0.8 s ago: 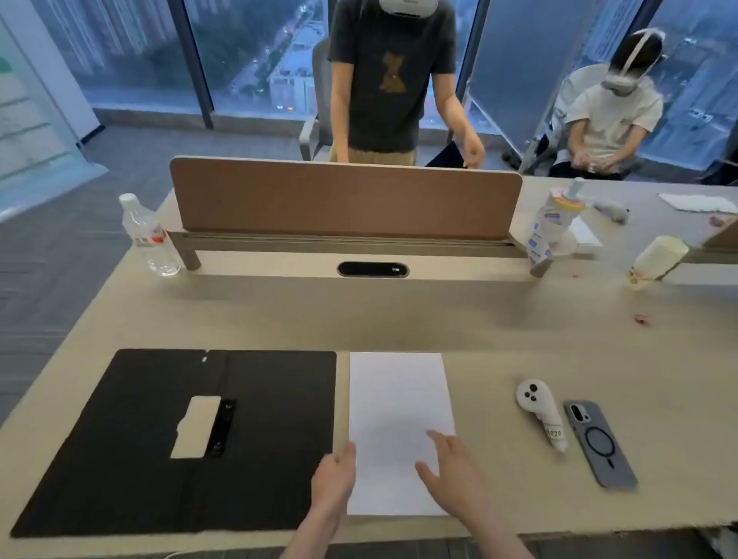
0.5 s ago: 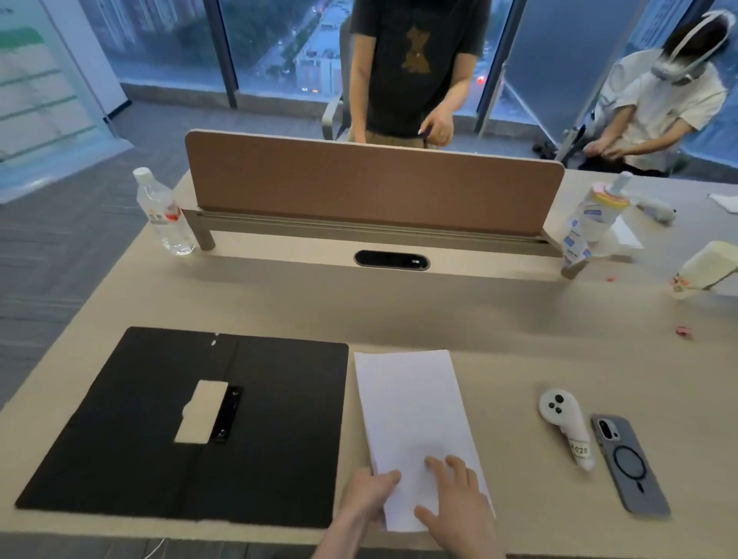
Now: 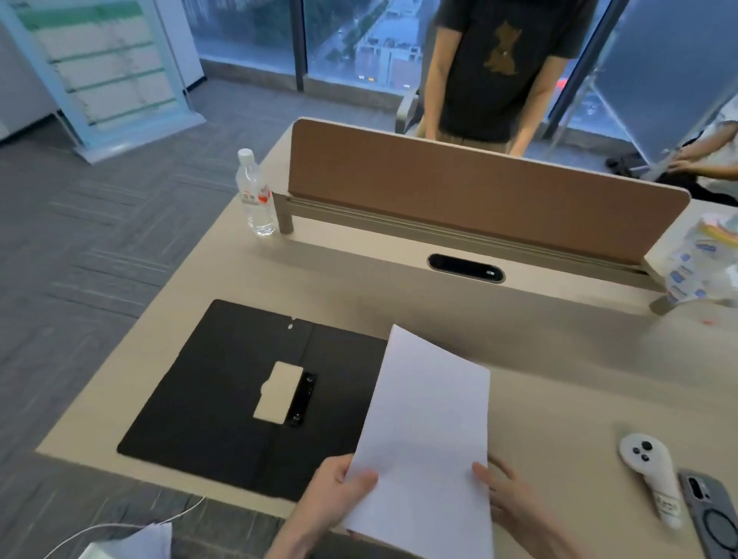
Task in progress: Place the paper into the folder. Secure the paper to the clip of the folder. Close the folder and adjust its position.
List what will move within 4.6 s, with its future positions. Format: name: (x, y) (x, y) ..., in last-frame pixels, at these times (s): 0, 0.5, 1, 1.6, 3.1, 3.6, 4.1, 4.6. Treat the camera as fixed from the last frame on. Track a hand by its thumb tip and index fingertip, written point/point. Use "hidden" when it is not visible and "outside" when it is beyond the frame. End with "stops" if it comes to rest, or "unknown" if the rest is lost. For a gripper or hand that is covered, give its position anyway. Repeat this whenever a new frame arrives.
white paper sheets: (426, 444) (368, 436) (356, 431) (349, 419) (344, 418) (344, 418) hidden hidden
black clip folder: (284, 403) (284, 403) (284, 403) (284, 403) (284, 403) (273, 392) (345, 425) (368, 435)
left hand: (377, 472)/(386, 476) (299, 456)/(288, 466) (301, 389)/(297, 395) (293, 390)/(291, 386) (182, 408)/(146, 407) (147, 402)/(140, 415) (360, 523)/(365, 488) (313, 541)/(317, 469)
right hand: (465, 473)/(475, 461) (403, 461)/(415, 439) (394, 446)/(399, 422) (389, 428)/(390, 406) (356, 474)/(370, 422) (339, 482)/(350, 445) (372, 492)/(397, 477) outside/(398, 531)

